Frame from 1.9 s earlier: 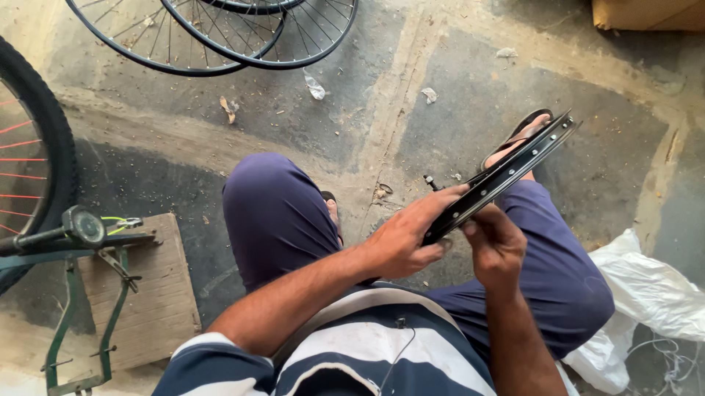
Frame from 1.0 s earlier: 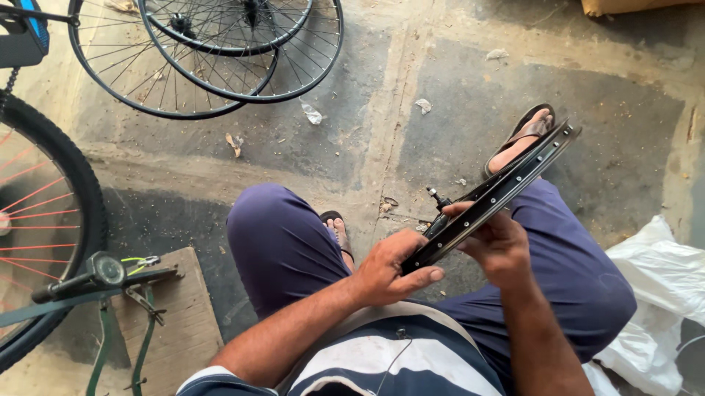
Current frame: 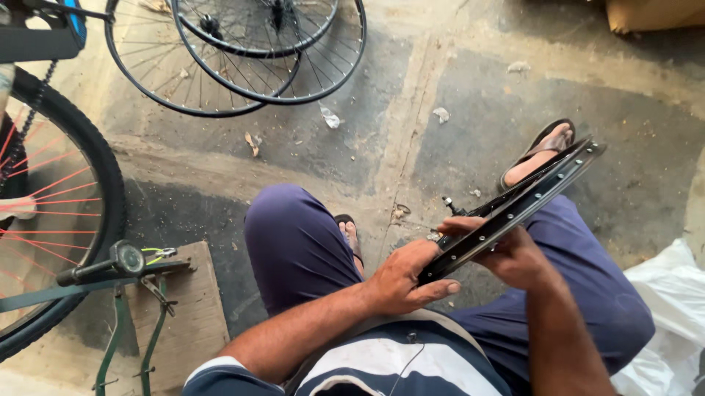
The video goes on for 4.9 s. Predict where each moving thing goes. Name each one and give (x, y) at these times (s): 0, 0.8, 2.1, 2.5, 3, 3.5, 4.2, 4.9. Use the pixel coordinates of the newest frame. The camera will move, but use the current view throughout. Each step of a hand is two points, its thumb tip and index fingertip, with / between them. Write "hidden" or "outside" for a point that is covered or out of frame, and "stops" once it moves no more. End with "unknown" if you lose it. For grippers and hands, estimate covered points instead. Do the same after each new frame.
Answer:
black spoked bicycle wheel: (504, 215) (503, 210) (511, 200) (504, 212) stops
small metal spoke wrench: (496, 253) (497, 248) hidden (523, 233) (516, 242) (510, 251) stops
left hand: (453, 289)/(436, 269) (453, 288)/(439, 267) (468, 259)/(482, 207) (445, 284)/(450, 252) (444, 291)/(449, 261) stops
right hand: (458, 249)/(450, 224) (466, 229)/(488, 230) (493, 237)/(485, 236) (523, 238)/(531, 232) (522, 225)/(504, 207) (488, 238)/(509, 240) (463, 238)/(462, 214) (478, 225)/(501, 232)

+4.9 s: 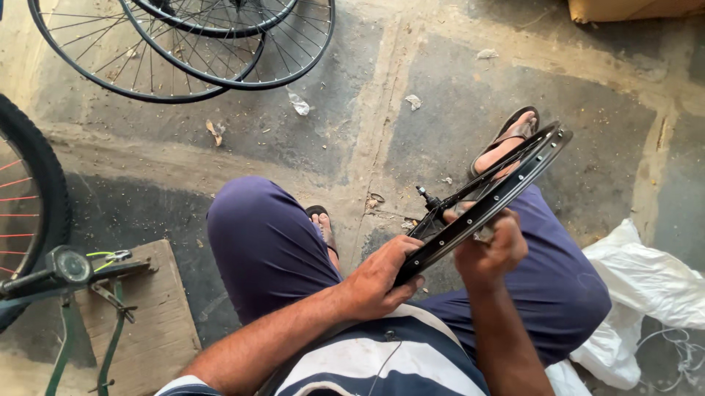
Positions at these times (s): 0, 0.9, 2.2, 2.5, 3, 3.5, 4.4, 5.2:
black spoked bicycle wheel: (480, 204) (483, 204) (489, 203) (491, 201) (484, 204) (484, 202) (495, 212) (490, 206)
small metal spoke wrench: (484, 233) (483, 240) hidden (478, 239) (473, 239) (477, 246) (483, 259) hidden
left hand: (420, 282)/(421, 254) (419, 285)/(423, 255) (434, 283)/(432, 235) (454, 272)/(454, 203) (421, 280)/(440, 226) (439, 279)/(433, 217) (439, 293)/(437, 219) (435, 288)/(432, 214)
right hand: (452, 213)/(474, 219) (453, 220)/(472, 214) (460, 239)/(470, 215) (460, 217)/(478, 217) (475, 242)/(483, 231) (484, 217)/(473, 198) (465, 234)/(478, 225) (456, 245)/(462, 219)

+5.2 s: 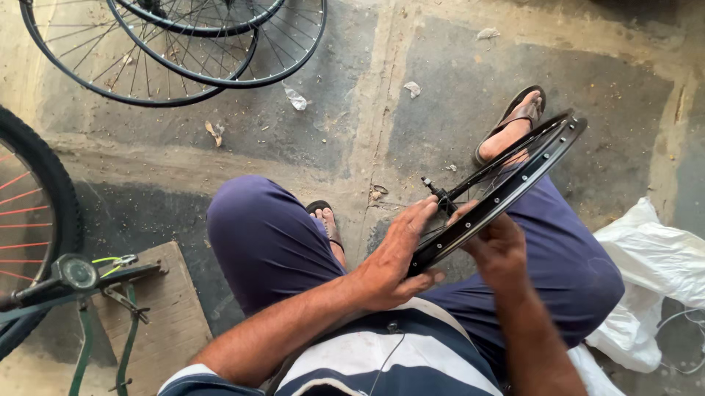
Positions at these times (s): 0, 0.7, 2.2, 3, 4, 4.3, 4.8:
small metal spoke wrench: hidden hidden hidden hidden (465, 226) (470, 222) (481, 214)
left hand: (439, 279)/(433, 204) (435, 278)/(427, 204) (437, 283)/(430, 208) (438, 283)/(430, 209) (428, 254)/(451, 195) (412, 269)/(433, 209) (423, 257)/(445, 194)
right hand: (459, 234)/(465, 208) (472, 231)/(460, 209) (462, 248)/(459, 214) (451, 243)/(458, 216) (470, 228)/(470, 214) (472, 218)/(469, 202) (462, 186)/(484, 197)

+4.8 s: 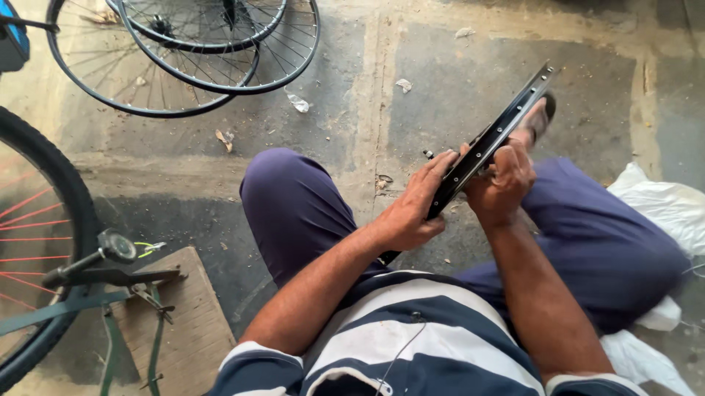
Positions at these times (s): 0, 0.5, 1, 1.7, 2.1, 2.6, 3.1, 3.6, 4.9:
black spoked bicycle wheel: (480, 151) (481, 160) (499, 156) (505, 157) (494, 151) (482, 152) (478, 155) (473, 145) (495, 155)
small metal spoke wrench: (485, 171) hidden hidden hidden hidden hidden hidden hidden (494, 187)
left hand: (437, 221)/(450, 153) (428, 232)/(449, 170) (441, 235)/(459, 168) (448, 238)/(451, 165) (442, 235)/(442, 162) (429, 229)/(432, 159) (422, 228)/(427, 161) (436, 176)/(436, 128) (432, 234)/(437, 167)
right hand: (464, 148)/(486, 154) (485, 176)/(480, 155) (457, 190)/(452, 167) (471, 176)/(487, 170) (486, 182)/(478, 172) (466, 184)/(465, 156) (460, 188)/(461, 171) (444, 166)/(465, 147) (455, 176)/(482, 171)

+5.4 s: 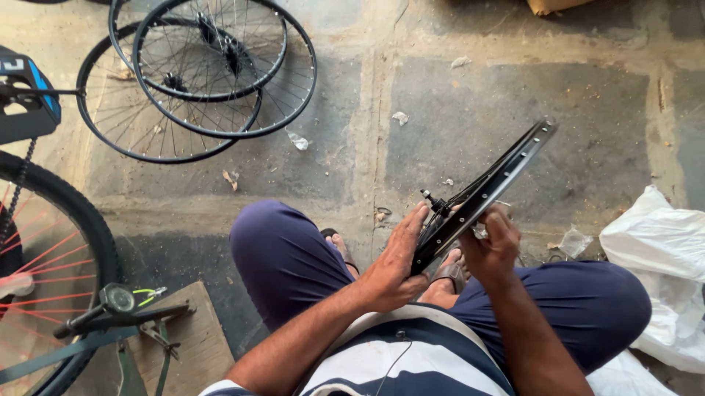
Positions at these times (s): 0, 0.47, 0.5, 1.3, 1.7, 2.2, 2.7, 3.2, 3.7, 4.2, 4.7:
small metal spoke wrench: (479, 231) hidden hidden hidden (480, 237) (484, 207) (483, 223) (482, 241) (487, 242) (480, 239) (474, 235)
left hand: (420, 277)/(421, 209) (417, 275)/(417, 207) (416, 275)/(417, 207) (427, 282)/(425, 212) (428, 282)/(424, 212) (465, 236)/(478, 171) (431, 271)/(431, 213) (427, 278)/(431, 215) unknown
right hand: (455, 221)/(464, 219) (460, 230)/(451, 205) (457, 235)/(450, 206) (483, 226)/(466, 207) (447, 217)/(476, 224) (489, 210)/(485, 213) (481, 214)/(462, 203) (461, 241)/(470, 227) (466, 219)/(487, 208) (441, 225)/(430, 208) (448, 210)/(462, 225)

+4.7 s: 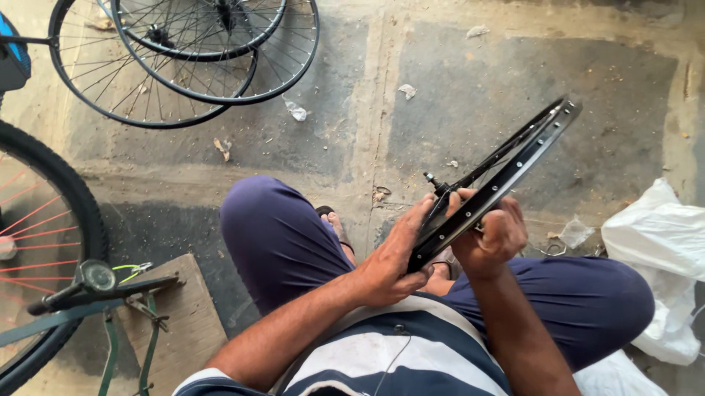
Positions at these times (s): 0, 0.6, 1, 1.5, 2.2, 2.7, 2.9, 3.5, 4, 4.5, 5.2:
small metal spoke wrench: (478, 227) hidden hidden hidden hidden (489, 231) (489, 229) (493, 227) (486, 232) (478, 238) hidden
left hand: (425, 270)/(426, 201) (427, 271)/(430, 203) (427, 273)/(432, 206) (428, 271)/(430, 200) (431, 272)/(430, 203) (430, 273)/(431, 206) (428, 274)/(429, 206) (429, 273)/(433, 207) (411, 279)/(428, 234) (415, 279)/(428, 243) (435, 268)/(430, 203)
right hand: (453, 197)/(467, 215) (470, 235)/(456, 207) (451, 228)/(442, 207) (483, 235)/(458, 209) (481, 216)/(466, 198) (453, 211)/(485, 219) (460, 218)/(472, 209) (454, 213)/(474, 205) (464, 231)/(453, 209) (453, 239)/(451, 214) (461, 236)/(460, 223)

